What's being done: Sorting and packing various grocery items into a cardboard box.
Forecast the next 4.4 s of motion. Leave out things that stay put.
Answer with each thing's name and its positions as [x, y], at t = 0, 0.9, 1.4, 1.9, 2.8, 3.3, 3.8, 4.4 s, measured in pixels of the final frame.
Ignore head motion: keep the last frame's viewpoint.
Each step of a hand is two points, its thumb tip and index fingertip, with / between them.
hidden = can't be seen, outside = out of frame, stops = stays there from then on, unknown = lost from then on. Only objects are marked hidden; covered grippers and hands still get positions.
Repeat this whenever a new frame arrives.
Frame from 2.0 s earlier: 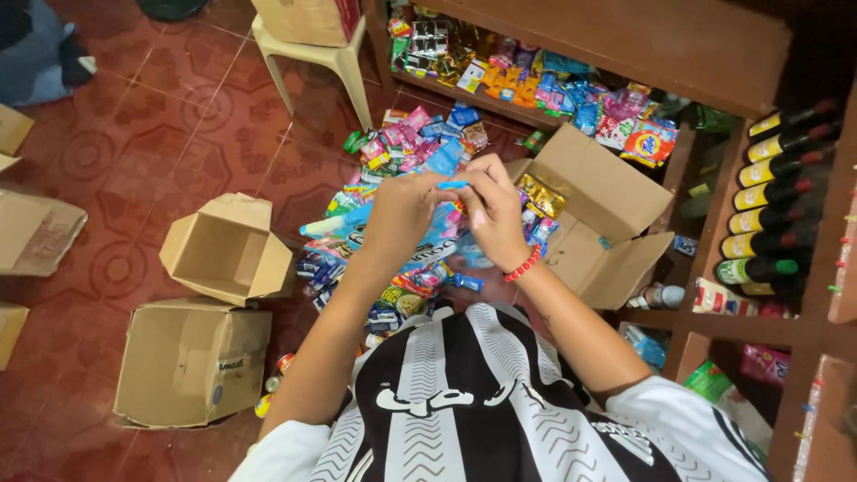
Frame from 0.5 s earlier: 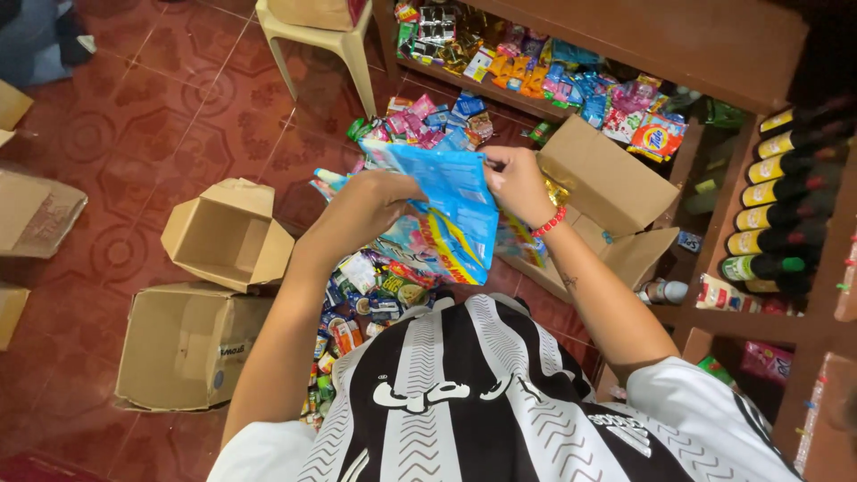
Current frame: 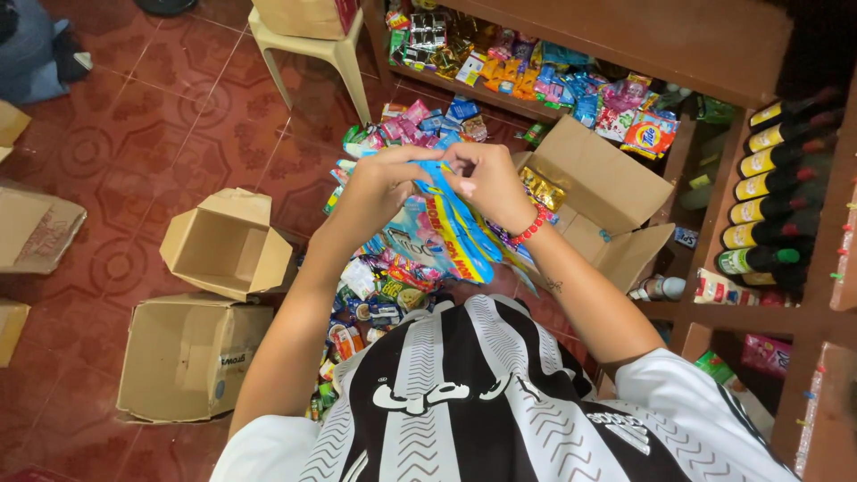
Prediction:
blue Downy sachet strip: [435, 228] [441, 218] [441, 241] [460, 232] [484, 235] [483, 234] [508, 275] [546, 269]
left hand: [410, 187]/[435, 178] [397, 186]/[412, 172] [400, 214]/[413, 202] [421, 213]/[432, 199] [461, 191]/[458, 187] [455, 169]/[440, 159] [481, 235]/[480, 238] [539, 254]/[534, 248]
right hand: [444, 174]/[450, 171] [503, 249]/[503, 218] [510, 204]/[503, 196] [476, 180]/[475, 191] [548, 177]/[502, 178] [513, 253]/[505, 230] [532, 289]/[532, 270] [565, 282]/[558, 284]

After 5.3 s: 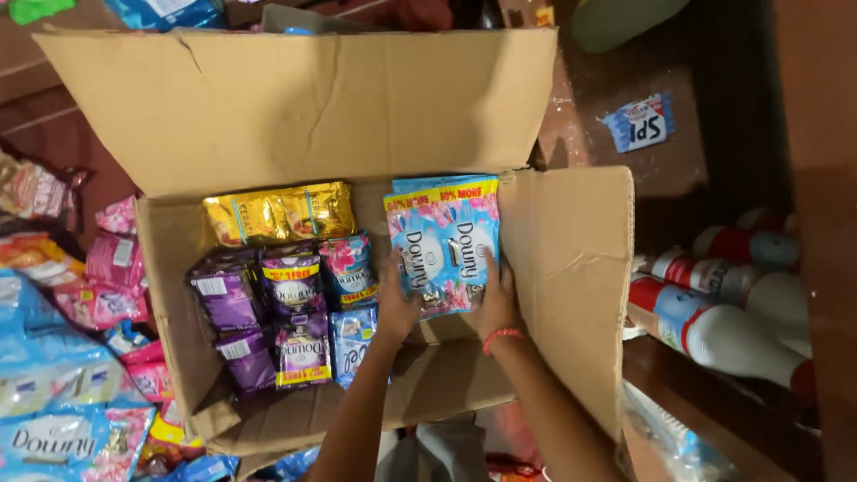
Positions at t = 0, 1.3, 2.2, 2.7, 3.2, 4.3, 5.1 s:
blue Downy sachet strip: [443, 245] [436, 289] stops
blue Downy sachet strip: [60, 395] [60, 395] outside outside hidden hidden hidden
left hand: [418, 292]/[399, 248] outside outside outside unknown
right hand: [483, 297]/[491, 249] [341, 437]/[327, 437] [207, 446]/[197, 438] outside unknown

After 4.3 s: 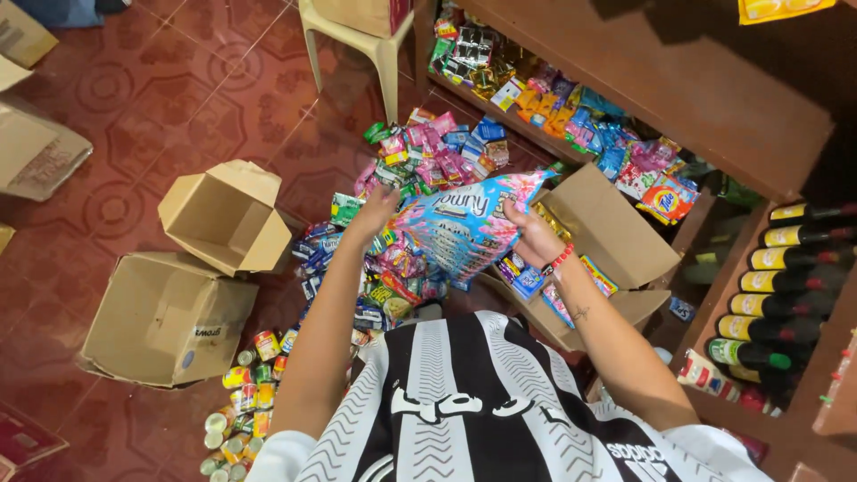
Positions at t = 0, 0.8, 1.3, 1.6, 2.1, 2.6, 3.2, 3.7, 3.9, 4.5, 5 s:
blue Downy sachet strip: [462, 225] [466, 241] [443, 223] [453, 229] [454, 230] [444, 221] [439, 225] [416, 207] [422, 210] [436, 210] [439, 232]
left hand: [397, 190]/[393, 186] [415, 206]/[417, 189] [388, 200]/[389, 177] [451, 207]/[454, 190] [440, 204]/[457, 199] [443, 194]/[452, 186] [424, 184]/[432, 177] [367, 146]/[362, 144] [373, 149]/[370, 147] [417, 189]/[414, 183] [432, 205]/[429, 198]
right hand: [507, 200]/[485, 199] [521, 230]/[532, 207] [491, 202]/[490, 199] [477, 199]/[475, 197] [492, 232]/[496, 216] [476, 250]/[480, 245] [467, 256]/[468, 251] [471, 251]/[473, 257] [472, 239]/[477, 248] [463, 214]/[464, 211] [462, 196]/[459, 194]

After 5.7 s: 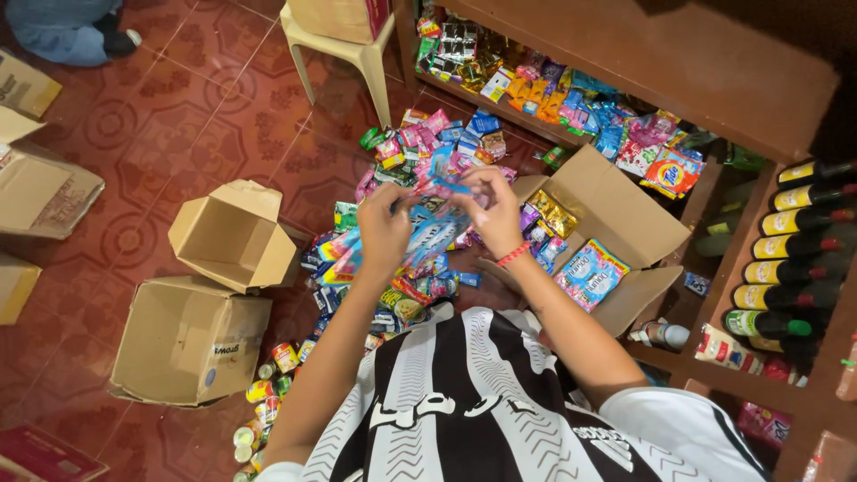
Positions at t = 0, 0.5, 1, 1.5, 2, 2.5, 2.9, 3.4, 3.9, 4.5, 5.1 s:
blue Downy sachet strip: [431, 221] [414, 210] [396, 212] [402, 195] [401, 233] [404, 219] [406, 238] [410, 196] [445, 218] [395, 194] [426, 217]
left hand: [411, 200]/[410, 195] [389, 184]/[386, 176] [343, 175]/[339, 170] [348, 174]/[343, 171] [380, 187]/[376, 183] [402, 186]/[401, 181] [403, 187]/[402, 186] [405, 187]/[396, 165] [401, 174]/[390, 158] [345, 188]/[359, 178] [410, 219]/[407, 193]
right hand: [457, 198]/[465, 187] [482, 210]/[480, 194] [491, 219]/[495, 221] [469, 218]/[470, 217] [414, 196]/[414, 192] [412, 175]/[419, 170] [411, 169]/[402, 147] [406, 166]/[408, 156] [513, 154]/[475, 163] [435, 228]/[431, 168] [447, 186]/[458, 149]

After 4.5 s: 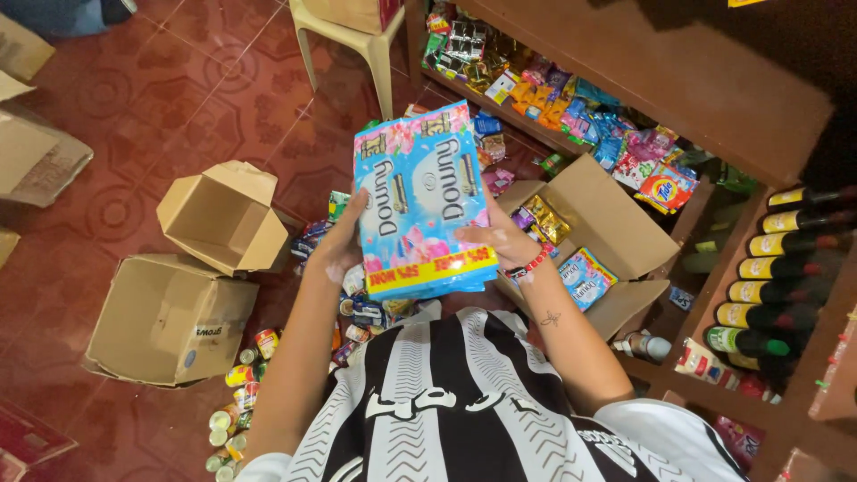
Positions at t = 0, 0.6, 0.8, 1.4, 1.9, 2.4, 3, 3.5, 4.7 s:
blue Downy sachet strip: [422, 201] [448, 227] [458, 231] [513, 289] [563, 279] [582, 271] [577, 276] [594, 291] [594, 291]
left hand: [364, 190]/[376, 180] [426, 224]/[422, 197] [442, 224]/[426, 191] [498, 274]/[495, 243] [544, 267]/[553, 242] [553, 275]/[569, 250] [544, 274]/[560, 252] [525, 266]/[530, 257] [415, 253]/[418, 252]
right hand: [458, 236]/[454, 174] [472, 194]/[481, 157] [503, 207]/[485, 199] [540, 305]/[531, 298] [572, 288]/[584, 294] [585, 285]/[612, 277] [581, 286]/[604, 265] [530, 275]/[538, 262] [475, 238]/[482, 218]

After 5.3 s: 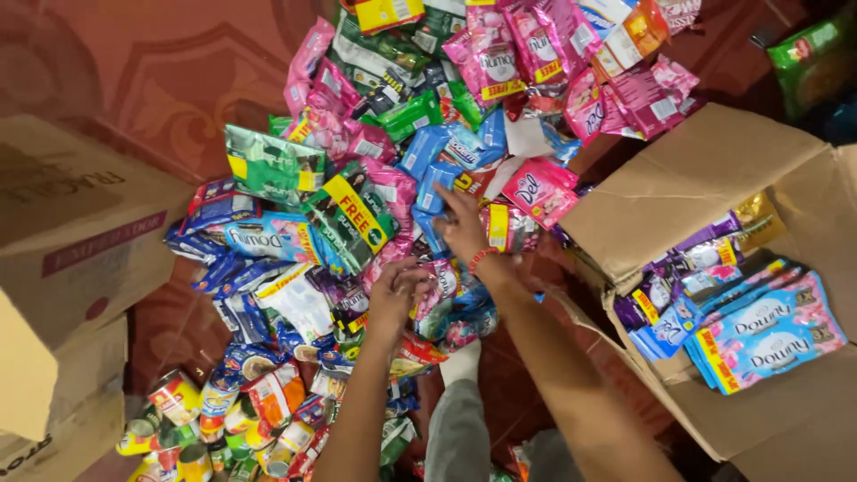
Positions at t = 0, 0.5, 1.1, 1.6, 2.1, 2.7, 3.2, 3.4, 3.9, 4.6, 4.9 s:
blue Bioderm soap strip: [435, 208] [459, 255] [537, 437] outside outside outside outside [341, 347] [302, 331] outside outside
left hand: [410, 278]/[415, 260] [412, 289]/[421, 276] [498, 339]/[507, 332] outside/[615, 458] [428, 421]/[406, 335] [389, 337]/[402, 284] [366, 286]/[341, 240] [366, 239]/[332, 194] [328, 244]/[284, 195] [361, 342]/[325, 286] [412, 395]/[390, 328]
right hand: [435, 221]/[438, 187] [459, 266]/[458, 255] [553, 472]/[525, 456] [657, 278]/[594, 285] outside/[470, 465] outside/[459, 403] [522, 336]/[451, 322] [444, 290]/[443, 290] [370, 225]/[340, 234] [513, 312]/[484, 252] [513, 398]/[472, 331]

